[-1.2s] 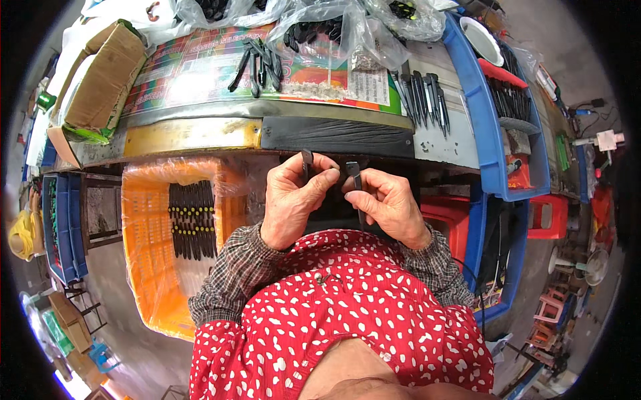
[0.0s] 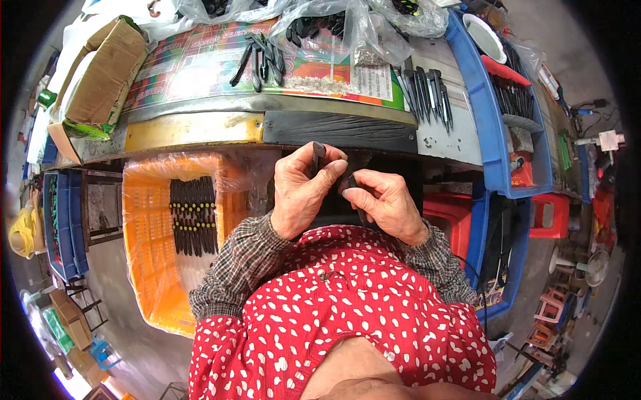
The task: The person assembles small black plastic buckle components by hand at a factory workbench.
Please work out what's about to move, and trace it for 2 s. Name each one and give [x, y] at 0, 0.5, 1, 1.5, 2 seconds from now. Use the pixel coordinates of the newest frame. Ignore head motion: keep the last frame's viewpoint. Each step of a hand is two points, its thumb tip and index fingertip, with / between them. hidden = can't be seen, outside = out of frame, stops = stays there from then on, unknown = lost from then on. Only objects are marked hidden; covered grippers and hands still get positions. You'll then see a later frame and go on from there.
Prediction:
black plastic compass-style leg with rounded head: [317, 157] [321, 154] [320, 155] [326, 158] [342, 173]
left hand: [344, 164]/[342, 159] [346, 161]/[345, 158] [344, 165]/[345, 161] [326, 167]/[330, 163] [338, 181]/[338, 180]
right hand: [347, 195]/[351, 198] [347, 192]/[347, 194] [346, 195]/[345, 200] [350, 192]/[346, 178] [350, 193]/[348, 167]

